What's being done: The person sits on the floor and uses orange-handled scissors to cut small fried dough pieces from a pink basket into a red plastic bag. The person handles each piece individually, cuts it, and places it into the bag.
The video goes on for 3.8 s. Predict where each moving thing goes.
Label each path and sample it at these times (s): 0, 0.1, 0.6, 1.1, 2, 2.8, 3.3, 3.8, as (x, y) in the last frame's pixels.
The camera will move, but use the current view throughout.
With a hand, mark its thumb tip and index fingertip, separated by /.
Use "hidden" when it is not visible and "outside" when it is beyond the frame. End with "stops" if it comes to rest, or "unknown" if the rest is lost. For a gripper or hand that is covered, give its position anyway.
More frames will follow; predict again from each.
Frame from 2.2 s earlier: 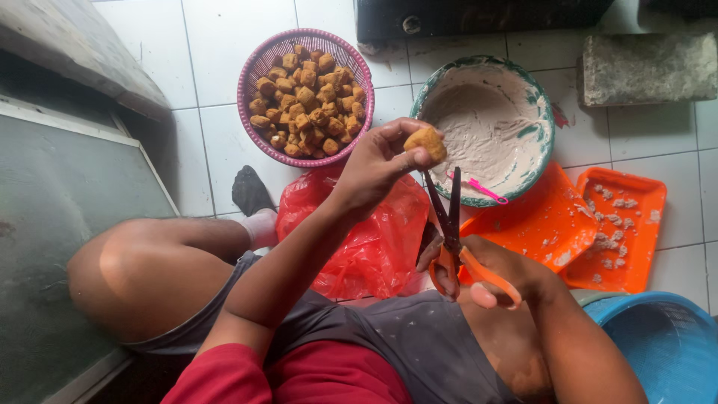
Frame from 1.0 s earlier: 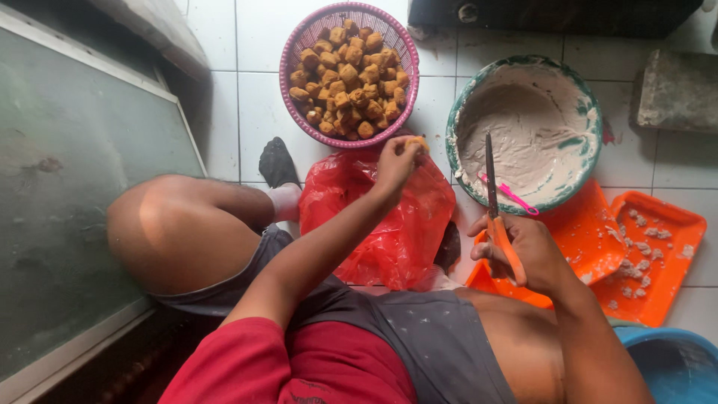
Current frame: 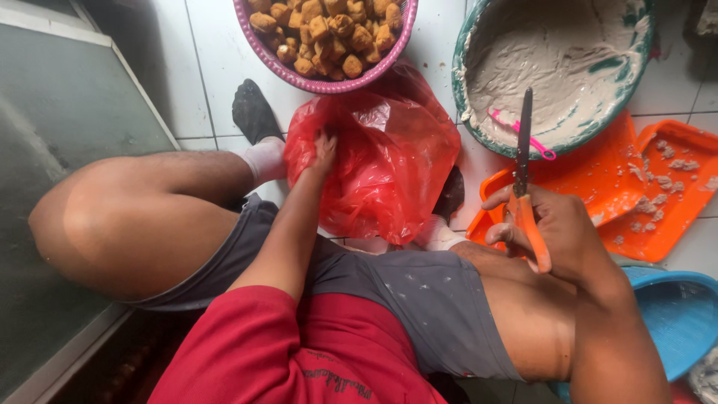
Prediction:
orange-handled scissors: (521, 195) (515, 195) (515, 196) (512, 229) (504, 201) (513, 189) (511, 188) (528, 186)
fried dough piece: hidden hidden (438, 127) (523, 91) (512, 137) (367, 28) hidden hidden
left hand: (339, 135)/(337, 113) (338, 138)/(335, 124) (439, 130)/(440, 136) (503, 84)/(547, 52) (514, 164)/(526, 118) (365, 42)/(353, 29) (360, 178)/(351, 184) (391, 117)/(392, 106)
right hand: (492, 232)/(490, 212) (481, 234)/(488, 214) (493, 235)/(485, 212) (519, 300)/(461, 248) (477, 243)/(477, 217) (495, 226)/(485, 211) (490, 223)/(484, 206) (504, 219)/(499, 199)

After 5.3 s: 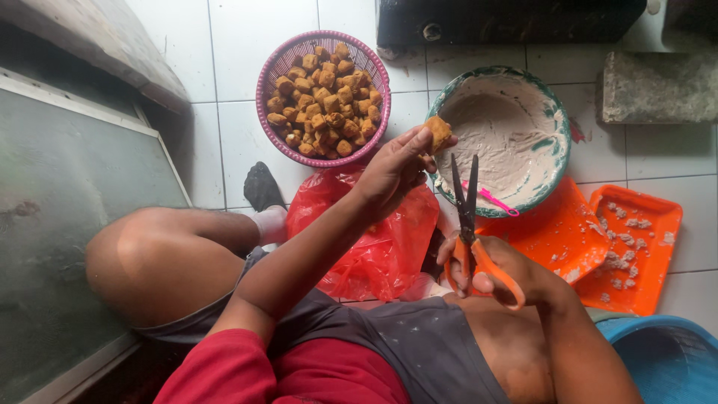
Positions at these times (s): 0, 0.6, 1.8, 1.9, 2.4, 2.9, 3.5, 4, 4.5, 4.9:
orange-handled scissors: (468, 236) (467, 250) (486, 216) (485, 216) (504, 206) (473, 237) (474, 249) (477, 242) (471, 242) (484, 232)
fried dough piece: (436, 132) (455, 190) (355, 139) (344, 134) hidden hidden hidden hidden hidden hidden
fried dough piece: hidden (427, 199) (360, 158) (360, 159) (469, 211) (432, 147) (441, 165) (459, 199) (446, 197) (344, 148)
left hand: (424, 133)/(444, 132) (458, 205)/(457, 199) (356, 141)/(360, 142) (356, 143)/(362, 142) (468, 218)/(476, 192) (424, 163)/(432, 132) (432, 178)/(438, 149) (454, 208)/(449, 190) (434, 193)/(439, 183) (343, 145)/(335, 145)
right hand: (479, 286)/(444, 266) (466, 305)/(451, 275) (475, 244)/(469, 239) (475, 247)/(469, 242) (476, 226)/(483, 227) (494, 287)/(469, 273) (496, 301)/(455, 279) (474, 296)/(467, 270) (472, 285)/(463, 266) (476, 269)/(470, 250)

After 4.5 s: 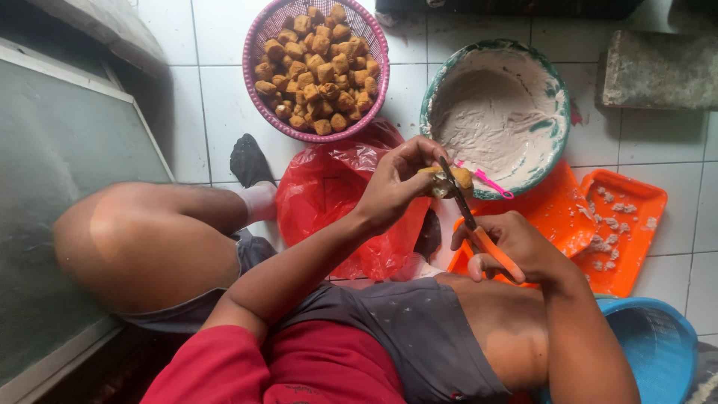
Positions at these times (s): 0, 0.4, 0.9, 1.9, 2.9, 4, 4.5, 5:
orange-handled scissors: (471, 226) (485, 215) (500, 230) (478, 220) (477, 230) (476, 202) (461, 219) (465, 232)
fried dough piece: (451, 178) (336, 119) hidden hidden hidden hidden hidden hidden
fried dough piece: hidden hidden hidden (438, 126) (464, 165) (341, 119) hidden hidden
fried dough piece: hidden hidden hidden hidden (437, 168) hidden (431, 120) (459, 166)
left hand: (438, 174)/(443, 163) (335, 116)/(326, 115) (372, 195)/(373, 207) (435, 125)/(454, 122) (461, 168)/(462, 159) (341, 122)/(337, 126) (419, 128)/(431, 113) (453, 179)/(458, 165)
right hand: (470, 269)/(461, 250) (475, 253)/(468, 233) (486, 268)/(484, 254) (466, 262)/(456, 243) (494, 279)/(447, 257) (459, 230)/(461, 231) (489, 267)/(440, 250) (470, 283)/(439, 257)

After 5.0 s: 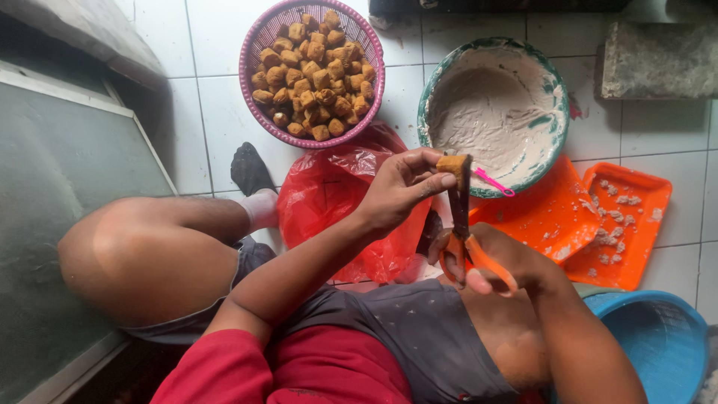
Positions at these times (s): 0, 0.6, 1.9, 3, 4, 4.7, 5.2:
orange-handled scissors: (461, 233) (470, 220) (495, 216) (488, 212) (487, 245) (477, 212) (473, 217)
fried dough piece: hidden hidden hidden hidden (472, 166) (448, 156) hidden
left hand: (447, 181)/(452, 167) (446, 175)/(462, 161) (364, 183)/(362, 183) (400, 211)/(377, 212) (459, 166)/(495, 135) (440, 154)/(443, 156) (370, 134)/(369, 122)
right hand: (466, 285)/(436, 260) (458, 251)/(452, 237) (478, 246)/(481, 227) (461, 247)/(466, 222) (546, 306)/(454, 281) (470, 249)/(456, 237) (462, 254)/(457, 243)

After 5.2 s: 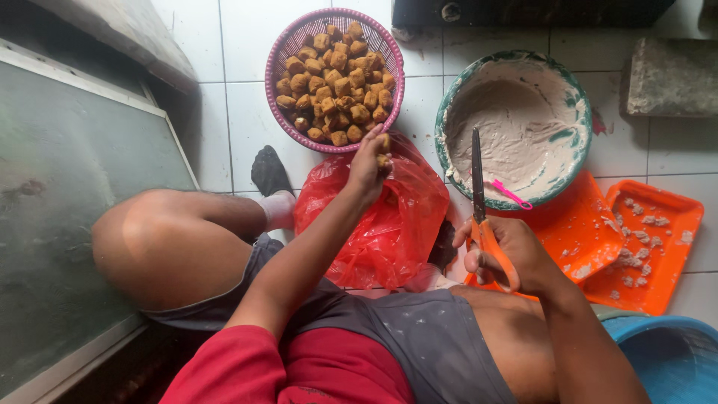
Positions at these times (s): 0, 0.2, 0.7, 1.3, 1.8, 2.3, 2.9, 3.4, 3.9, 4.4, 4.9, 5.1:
orange-handled scissors: (480, 220) (477, 214) (466, 240) (467, 231) (469, 221) (476, 212) (469, 213) (467, 216) (509, 197) (466, 235) stops
fried dough piece: (381, 143) (415, 135) (435, 138) (456, 173) (459, 171) (460, 160) (358, 99) (345, 99) hidden hidden hidden hidden
fried dough piece: (384, 163) (389, 165) (413, 173) (440, 198) (428, 189) (430, 189) hidden hidden (474, 199) (436, 139) (462, 184) (459, 183)
left hand: (381, 136)/(382, 125) (413, 139)/(416, 120) (425, 140)/(438, 122) (444, 174)/(453, 169) (455, 184)/(456, 165) (438, 169)/(449, 159) (361, 105)/(361, 96) (353, 110)/(334, 112) (473, 199)/(480, 171) (422, 142)/(433, 135) (455, 188)/(460, 181) (452, 191)/(456, 183)
right hand: (468, 256)/(464, 246) (466, 254)/(457, 240) (490, 290)/(441, 268) (457, 287)/(463, 272) (454, 258)/(458, 241) (464, 242)/(459, 235) (456, 242)/(454, 236) (455, 247)/(454, 241) (476, 211)/(477, 213) (486, 284)/(442, 264) (473, 304)/(454, 279) (460, 280)/(455, 265)

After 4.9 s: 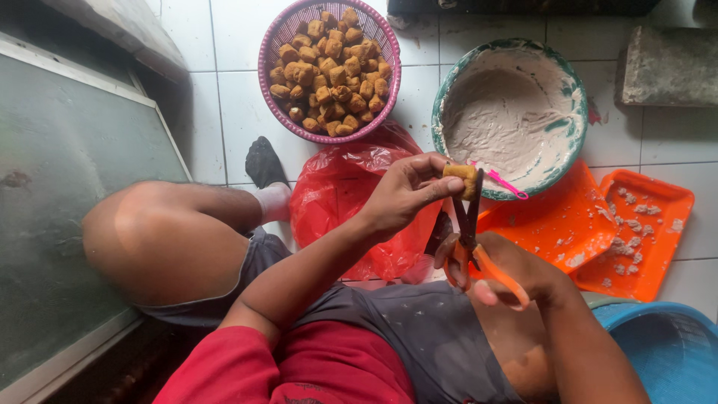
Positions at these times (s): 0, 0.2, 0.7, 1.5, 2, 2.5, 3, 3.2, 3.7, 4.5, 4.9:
orange-handled scissors: (468, 239) (467, 234) (487, 213) (538, 205) (552, 202) (540, 202) (515, 224) (483, 237) (479, 237) (487, 209) (523, 190)
fried dough piece: (460, 180) (457, 179) (384, 92) hidden hidden hidden hidden hidden hidden hidden hidden
fried dough piece: hidden hidden hidden hidden hidden (375, 212) (436, 141) (461, 130) (474, 155) (393, 143) hidden
left hand: (453, 183)/(458, 176) (450, 186)/(454, 178) (377, 104)/(370, 83) (417, 197)/(416, 191) (372, 203)/(386, 195) (378, 228)/(382, 223) (438, 157)/(450, 147) (454, 135)/(477, 119) (464, 153)/(490, 147) (387, 113)/(403, 115) (480, 189)/(497, 175)
right hand: (471, 300)/(452, 275) (458, 276)/(453, 261) (467, 247)/(465, 230) (506, 241)/(500, 220) (518, 233)/(511, 217) (497, 227)/(498, 211) (495, 279)/(473, 235) (495, 292)/(448, 261) (501, 288)/(472, 274) (461, 240)/(466, 231) (490, 208)/(493, 202)

